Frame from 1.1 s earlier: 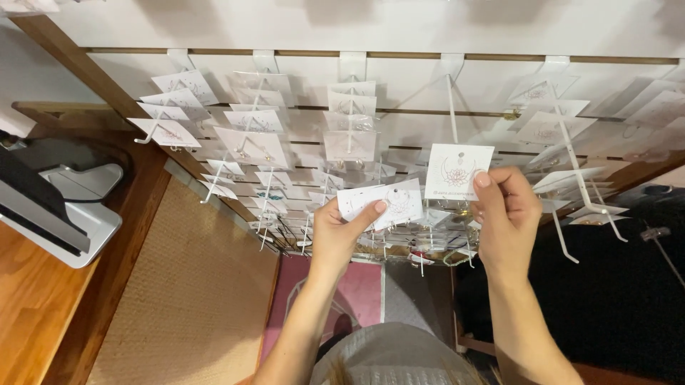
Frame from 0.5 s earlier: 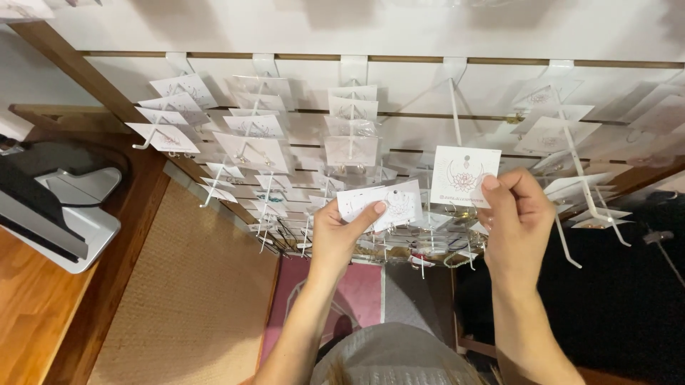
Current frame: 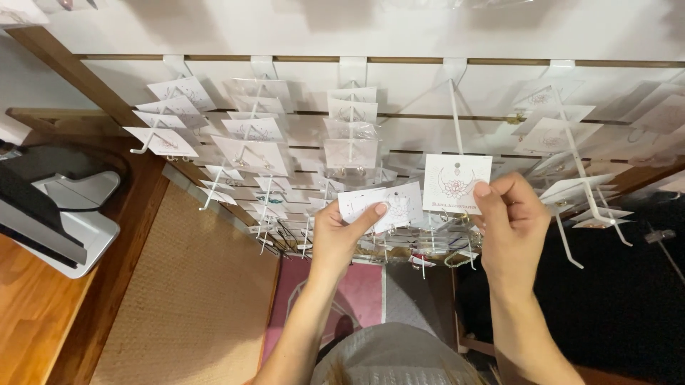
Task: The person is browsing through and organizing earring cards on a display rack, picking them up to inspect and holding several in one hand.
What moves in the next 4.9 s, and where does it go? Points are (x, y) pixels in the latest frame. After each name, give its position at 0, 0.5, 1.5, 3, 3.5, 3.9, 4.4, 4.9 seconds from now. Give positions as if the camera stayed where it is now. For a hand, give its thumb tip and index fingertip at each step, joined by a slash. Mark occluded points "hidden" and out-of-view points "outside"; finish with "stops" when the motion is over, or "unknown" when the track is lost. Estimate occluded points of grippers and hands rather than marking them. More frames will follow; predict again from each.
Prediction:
white earring card with lotus logo: (456, 184) (466, 181) (468, 191) (448, 100) stops
white earring card with moon design: hidden hidden hidden (421, 207) (451, 206) (459, 194) stops
left hand: (385, 208)/(376, 203) (389, 207)/(379, 200) (394, 208)/(383, 199) (399, 206)/(391, 204) (383, 208)/(375, 204) (388, 204)/(380, 198) (384, 204)/(376, 199) (379, 212)/(376, 211)
right hand: (481, 183)/(482, 207) (490, 183)/(485, 201) (491, 190)/(486, 209) (439, 193)/(440, 203) (484, 190)/(477, 200) (492, 178)/(486, 190) (492, 173)/(488, 187) (495, 178)/(493, 194)

